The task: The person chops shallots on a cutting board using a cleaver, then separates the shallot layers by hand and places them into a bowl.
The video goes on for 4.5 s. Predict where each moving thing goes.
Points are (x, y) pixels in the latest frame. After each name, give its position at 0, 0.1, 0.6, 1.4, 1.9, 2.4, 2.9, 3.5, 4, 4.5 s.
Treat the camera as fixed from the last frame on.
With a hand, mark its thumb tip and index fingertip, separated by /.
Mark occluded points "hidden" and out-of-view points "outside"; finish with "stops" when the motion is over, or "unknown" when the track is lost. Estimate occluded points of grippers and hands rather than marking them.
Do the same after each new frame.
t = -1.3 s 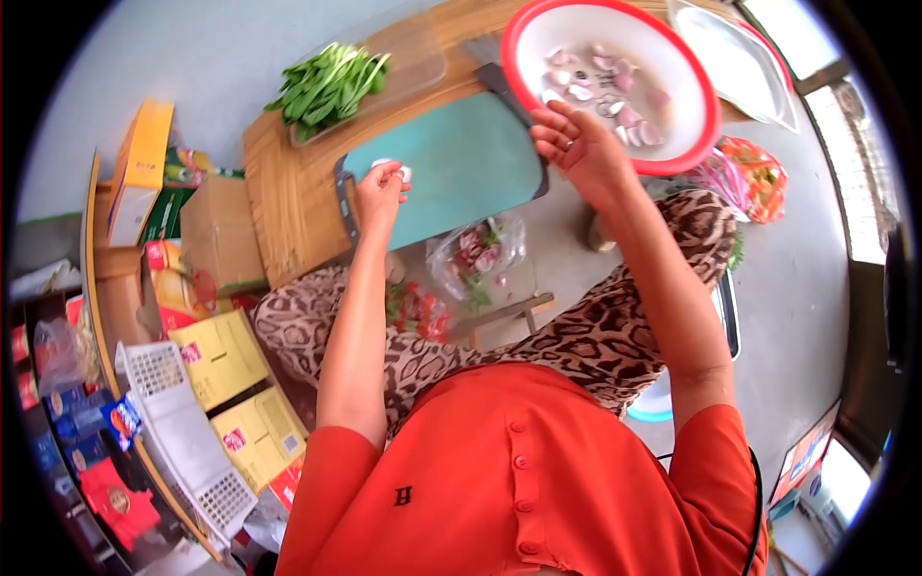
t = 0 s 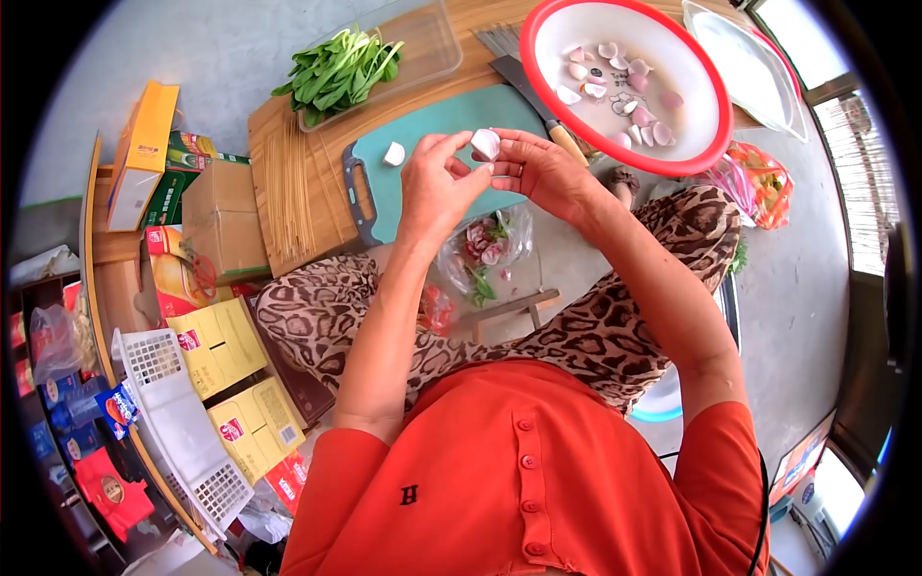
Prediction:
pale purple shallot piece: (486, 143) (485, 143) (488, 150) (489, 161) (491, 161) hidden hidden hidden hidden hidden
pale purple shallot piece: (395, 154) (395, 154) (395, 154) (395, 154) (395, 154) (395, 154) (392, 153) (476, 136) (494, 134) (493, 144)
left hand: (484, 169)/(469, 138) (484, 165)/(471, 131) (488, 167)/(482, 137) (491, 176)/(485, 149) (474, 167)/(479, 144) (505, 100)/(500, 80) (400, 162)/(379, 142) (483, 154)/(483, 119) (484, 152)/(476, 118) (490, 160)/(486, 130)
right hand: (505, 141)/(485, 136) (505, 142)/(485, 138) (501, 148)/(484, 145) (497, 158)/(491, 158) (505, 150)/(490, 157) (619, 95)/(586, 99) (550, 116)/(533, 118) (503, 136)/(483, 146) (506, 140)/(488, 128) (496, 158)/(488, 133)

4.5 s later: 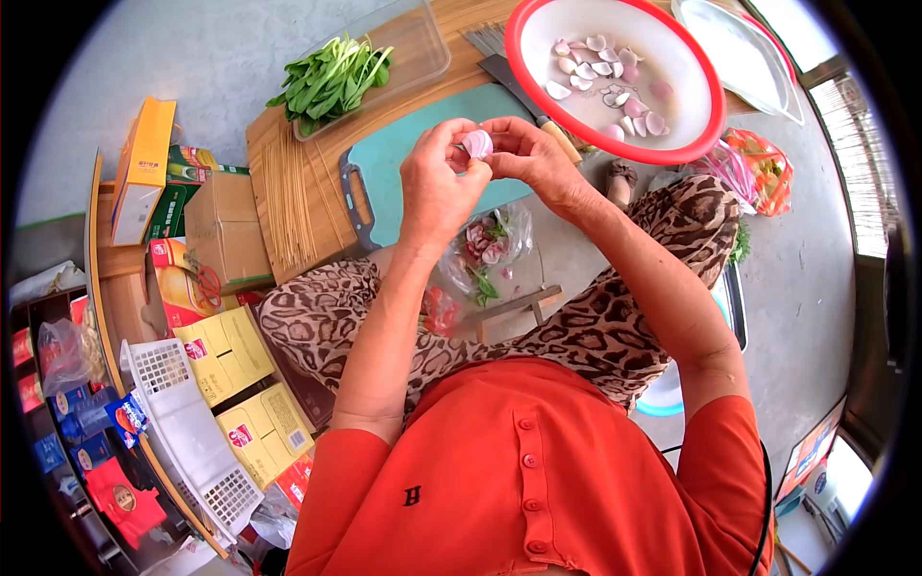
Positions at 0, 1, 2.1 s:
pale purple shallot piece: (477, 144) (468, 159) (470, 162)
right hand: (484, 158)/(475, 133) (482, 169)/(471, 153) (484, 169)/(474, 154)

